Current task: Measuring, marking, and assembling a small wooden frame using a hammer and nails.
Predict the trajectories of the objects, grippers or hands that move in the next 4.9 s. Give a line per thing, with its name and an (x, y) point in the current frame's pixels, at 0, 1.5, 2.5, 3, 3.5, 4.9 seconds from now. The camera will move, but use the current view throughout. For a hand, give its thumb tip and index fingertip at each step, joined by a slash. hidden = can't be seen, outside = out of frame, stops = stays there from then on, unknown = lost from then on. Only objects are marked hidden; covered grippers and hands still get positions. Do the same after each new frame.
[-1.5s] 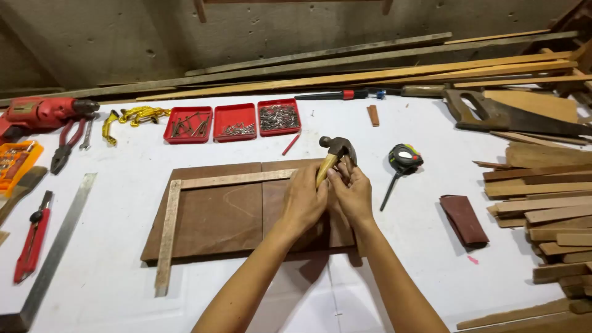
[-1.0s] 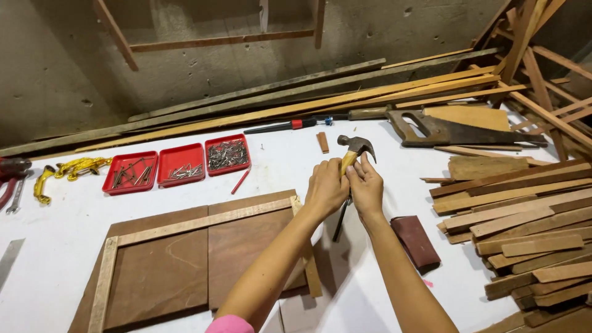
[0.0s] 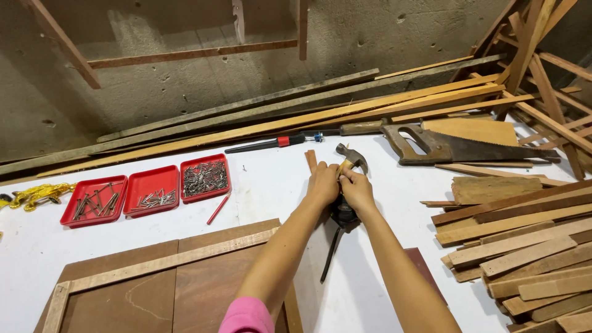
claw hammer with wooden handle: (344, 167) (296, 237) stops
left hand: (338, 181)/(338, 168) outside outside outside outside outside
right hand: (342, 176)/(342, 168) outside outside outside outside outside

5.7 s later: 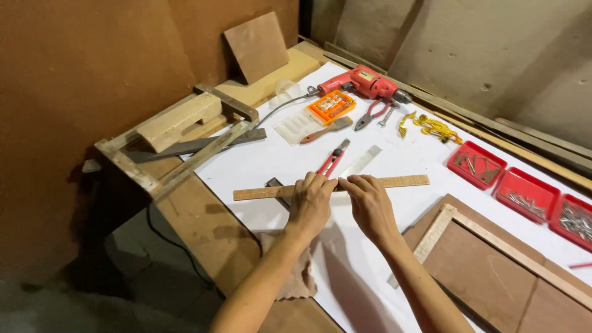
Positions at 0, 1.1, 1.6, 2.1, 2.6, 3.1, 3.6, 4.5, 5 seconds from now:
long thin wooden strip: (331, 188) (502, 324) outside outside outside outside outside outside outside
left hand: (324, 189)/(335, 181) (474, 312)/(497, 313) outside outside outside (439, 303)/(447, 297) (401, 289)/(399, 274) (417, 276)/(420, 266) outside
right hand: (350, 191)/(341, 180) outside/(515, 321) outside outside outside (460, 324)/(466, 305) (417, 296)/(422, 269) (428, 294)/(435, 265) outside

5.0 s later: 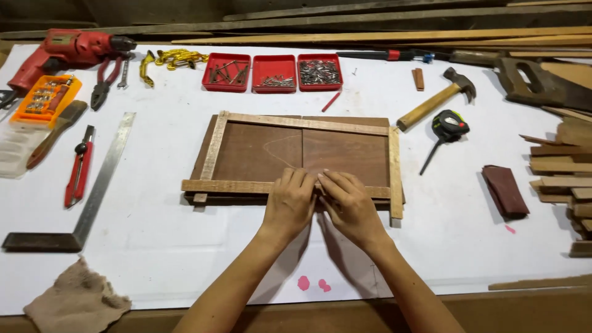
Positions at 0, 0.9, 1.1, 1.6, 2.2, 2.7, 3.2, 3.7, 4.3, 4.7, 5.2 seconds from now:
long thin wooden strip: (286, 189) (287, 188) (289, 190) (291, 190) (295, 192) (297, 192) (296, 195) (296, 196) stops
left hand: (313, 193)/(314, 178) (354, 189)/(362, 189) (353, 191)/(362, 189) (357, 195)/(368, 191) (367, 201)/(374, 195) (369, 202)/(375, 197) (367, 202)/(373, 199) (365, 201)/(373, 198) (410, 176)/(412, 169) (453, 144)/(465, 119) (451, 147)/(465, 125)
right hand: (323, 199)/(320, 175) (390, 214)/(399, 180) (392, 210)/(401, 175) (398, 207)/(402, 169) (400, 206)/(400, 172) (400, 206)/(398, 175) (398, 209)/(395, 179) (399, 209)/(395, 182) (423, 182)/(423, 162) (471, 142)/(476, 121) (466, 148)/(468, 130)

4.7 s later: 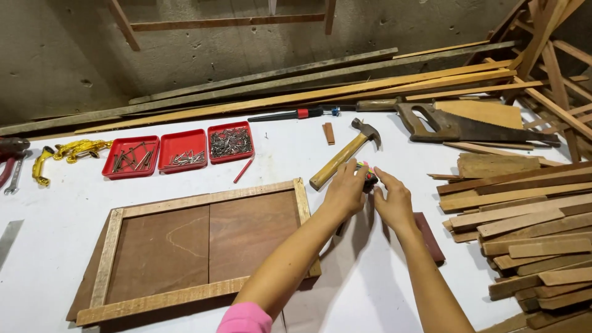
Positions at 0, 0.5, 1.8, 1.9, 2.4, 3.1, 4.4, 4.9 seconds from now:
black and green tape measure: (367, 177) (365, 174) (271, 230) (267, 226) (270, 237) (271, 229) (270, 230) (273, 240)
red pencil: (243, 170) (243, 170) (243, 170) (243, 170) (249, 167) (246, 213) (237, 237) (238, 250)
left hand: (362, 192)/(366, 167) (365, 192)/(372, 170) (272, 250)/(259, 214) (265, 232)/(254, 200) (240, 170)/(242, 166) (263, 243)/(247, 210) (270, 257)/(253, 222) (281, 263)/(265, 244)
right hand: (377, 188)/(376, 167) (378, 191)/(376, 173) (269, 224)/(262, 210) (264, 205)/(258, 195) (250, 172)/(247, 166) (274, 230)/(260, 211) (272, 215)/(269, 215) (282, 224)/(274, 218)

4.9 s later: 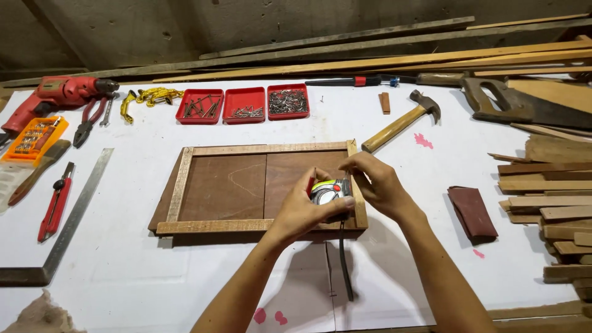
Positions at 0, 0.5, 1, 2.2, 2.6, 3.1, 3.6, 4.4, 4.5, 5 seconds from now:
black and green tape measure: (329, 194) (339, 173) (336, 170) (341, 177) (345, 196) (349, 223) (350, 230) (353, 239) (353, 240) (352, 245)
red pencil: (310, 186) (338, 153) (342, 136) (350, 149) (357, 172) (366, 189) (368, 196) (371, 210) (369, 209) (342, 198)
left hand: (350, 202)/(333, 186) (348, 166)/(344, 151) (346, 157)/(343, 150) (352, 167)/(343, 156) (350, 187)/(343, 172) (359, 200)/(350, 188) (363, 205)/(351, 196) (364, 212)/(355, 209) (365, 215)/(355, 209) (363, 201)/(346, 200)
right hand: (349, 173)/(343, 165) (350, 137)/(343, 132) (349, 138)/(341, 133) (352, 154)/(348, 150) (344, 171)/(348, 148) (346, 173)/(345, 151) (349, 174)/(346, 169) (353, 211)/(345, 165) (355, 214)/(345, 165) (354, 217)/(343, 164)

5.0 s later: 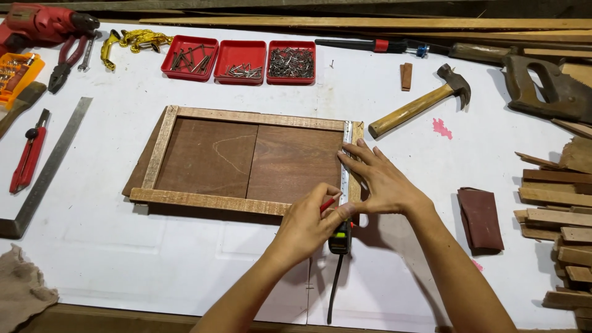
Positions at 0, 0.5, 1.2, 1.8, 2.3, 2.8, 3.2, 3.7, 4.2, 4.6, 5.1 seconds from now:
red pencil: (328, 203) (334, 215) (337, 208) (328, 209) (327, 198) (337, 163) (318, 152) (340, 196) (327, 197) stops
left hand: (353, 208)/(336, 201) (352, 242)/(333, 227) (332, 210)/(335, 219) (328, 209)/(333, 207) (329, 216)/(344, 200) (334, 193)/(337, 187) (331, 179)/(324, 163) (328, 202)/(348, 191) (333, 203)/(338, 200) (333, 202)/(334, 206) (333, 204)/(333, 206)
right hand: (343, 218)/(342, 154) (344, 215)/(342, 153) (341, 212)/(342, 152) (347, 213)/(340, 182) (354, 220)/(342, 185) (355, 216)/(340, 183) (352, 217)/(343, 184) stops

